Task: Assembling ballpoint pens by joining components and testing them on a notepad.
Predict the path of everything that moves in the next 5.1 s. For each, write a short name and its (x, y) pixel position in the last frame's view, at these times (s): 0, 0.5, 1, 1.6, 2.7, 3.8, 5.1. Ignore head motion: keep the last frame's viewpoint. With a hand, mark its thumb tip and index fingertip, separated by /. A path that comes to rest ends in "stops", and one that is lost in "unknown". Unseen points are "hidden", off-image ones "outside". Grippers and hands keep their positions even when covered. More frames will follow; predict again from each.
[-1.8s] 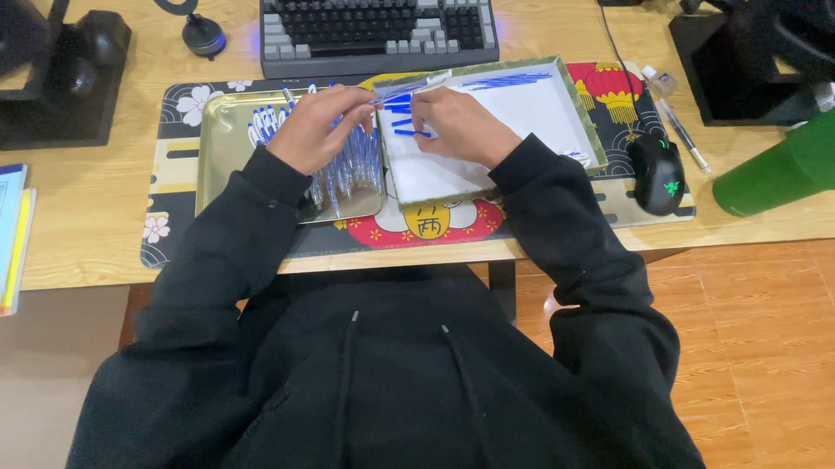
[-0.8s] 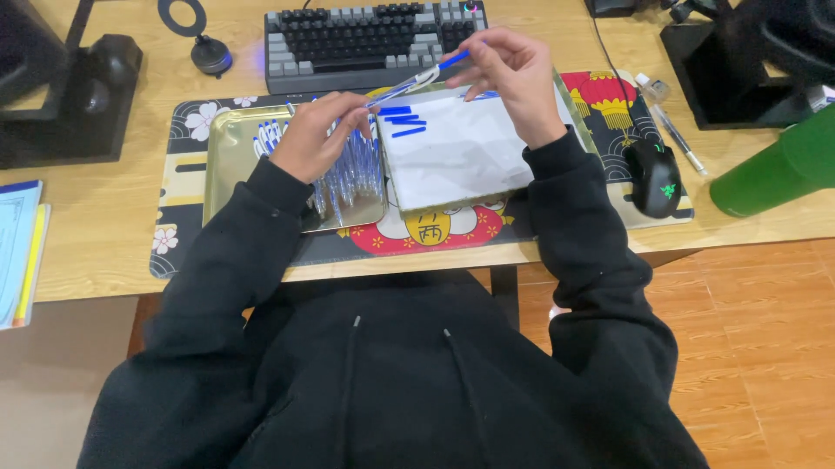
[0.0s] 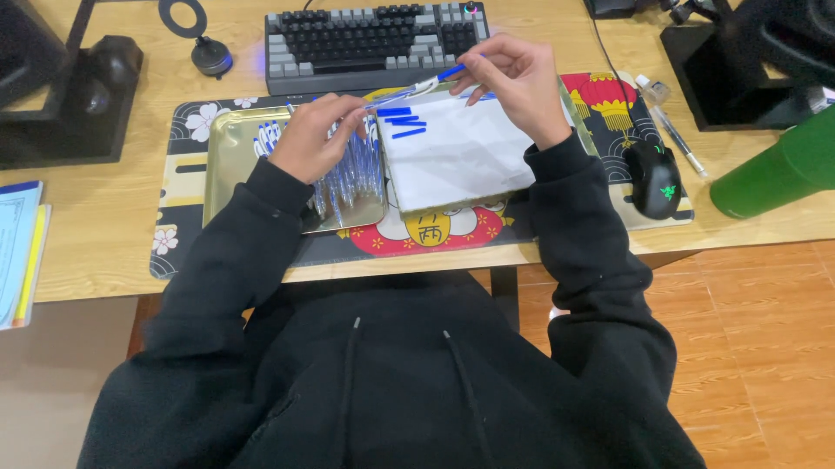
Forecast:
clear pen barrel with white clip: (399, 95) (399, 92) (399, 91) (401, 94) (400, 93) (405, 109) (410, 113)
blue pen plunger: (451, 72) (452, 67) (452, 66) (450, 74) (453, 69) (448, 93) (451, 99)
right hand: (465, 59)/(460, 61) (467, 54)/(462, 55) (467, 53)/(461, 53) (456, 64)/(449, 67) (470, 53)/(462, 55) (450, 92)/(412, 97) (414, 120)/(411, 106)

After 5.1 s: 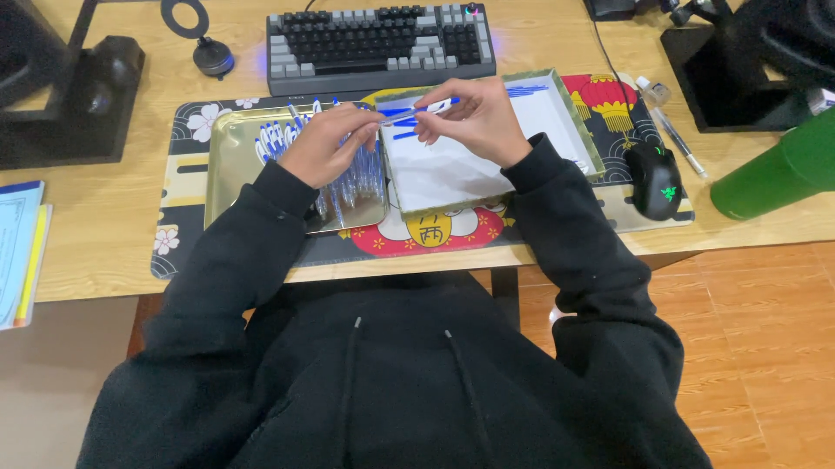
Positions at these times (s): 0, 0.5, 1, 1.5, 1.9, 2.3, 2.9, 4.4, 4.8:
clear pen barrel with white clip: (412, 113) (409, 114) (410, 113) (410, 111) (336, 88) (342, 118) hidden hidden hidden
blue pen plunger: (454, 100) (445, 99) (447, 95) (451, 90) (329, 52) (335, 100) hidden hidden hidden
left hand: (373, 128)/(386, 127) (375, 132)/(388, 130) (376, 133)/(389, 129) (380, 137)/(396, 106) (354, 125)/(357, 68) (362, 146)/(368, 103) (361, 127)/(370, 123) (366, 116)/(374, 110) (386, 138)/(392, 126)
right hand: (416, 121)/(414, 106) (443, 101)/(409, 108) (418, 119)/(411, 103) (416, 116)/(411, 98) (441, 91)/(432, 91) (444, 132)/(437, 129) (509, 177)/(507, 169) (459, 133)/(452, 127) (400, 139)/(397, 129)

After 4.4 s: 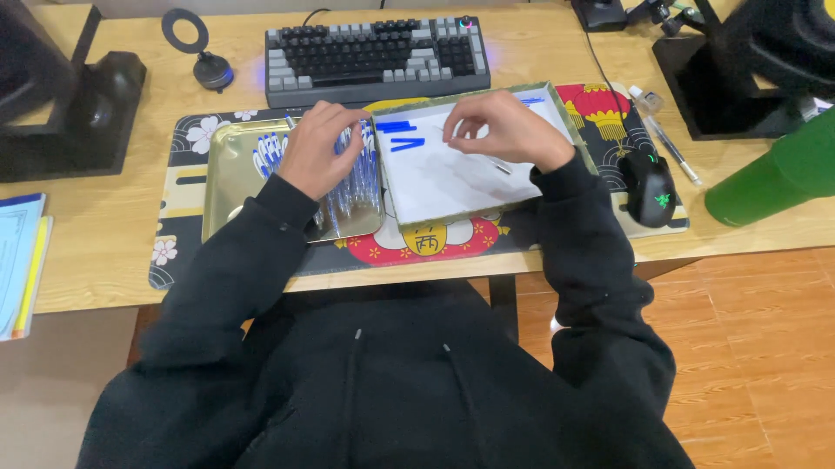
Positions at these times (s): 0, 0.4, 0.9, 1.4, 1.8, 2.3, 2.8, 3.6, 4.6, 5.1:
clear pen barrel with white clip: hidden hidden (399, 119) (398, 104) stops
left hand: (359, 128)/(368, 122) (379, 149)/(385, 138) (373, 135)/(378, 127) (363, 130)/(368, 123) stops
right hand: (451, 144)/(444, 138) (393, 150)/(390, 140) (414, 128)/(407, 89) (398, 212)/(394, 196) (406, 223)/(399, 219) (403, 202)/(401, 201) (403, 204)/(391, 181) (492, 215)/(487, 210) (508, 191)/(505, 185) (482, 165)/(480, 153)

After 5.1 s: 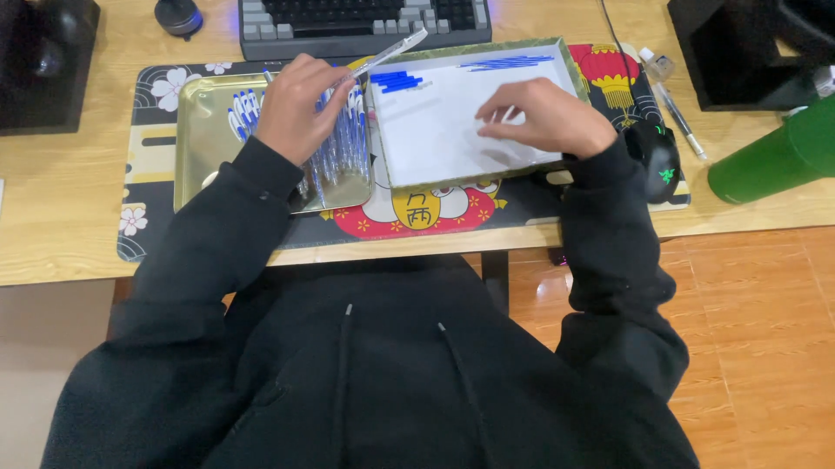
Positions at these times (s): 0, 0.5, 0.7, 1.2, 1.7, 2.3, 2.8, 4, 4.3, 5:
clear pen barrel with white clip: (390, 53) (389, 54) (389, 54) (386, 58) (392, 59) (393, 60) (394, 68) (398, 78) stops
small metal spring: (425, 85) (415, 85) (411, 85) (420, 38) (432, 38) hidden hidden hidden hidden hidden
left hand: (352, 85)/(351, 75) (353, 87)/(350, 76) (354, 87)/(352, 76) (349, 86)/(349, 72) (349, 86)/(351, 73) (353, 90)/(354, 78) (352, 92)/(355, 81) (354, 97)/(362, 85) (356, 104)/(365, 85) (360, 107)/(369, 88)
right hand: (481, 133)/(479, 119) (418, 109)/(416, 102) (413, 121)/(413, 114) (426, 46)/(422, 35) (442, 32)/(435, 20) (439, 44)/(433, 35) (437, 53)/(431, 47) (432, 70)/(406, 60) (424, 72)/(403, 69) (494, 59)/(493, 55)

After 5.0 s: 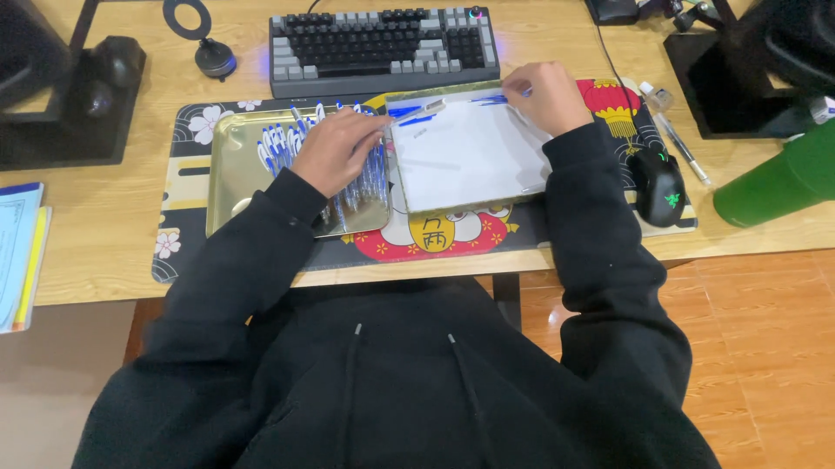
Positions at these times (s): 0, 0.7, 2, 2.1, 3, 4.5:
blue ink refill: hidden (507, 103) (494, 80) (491, 82) (472, 93) (447, 119)
right hand: (504, 94)/(502, 89) (496, 112)/(499, 109) (482, 78)/(472, 76) (479, 82)/(470, 78) (474, 92)/(467, 92) (444, 119)/(440, 121)

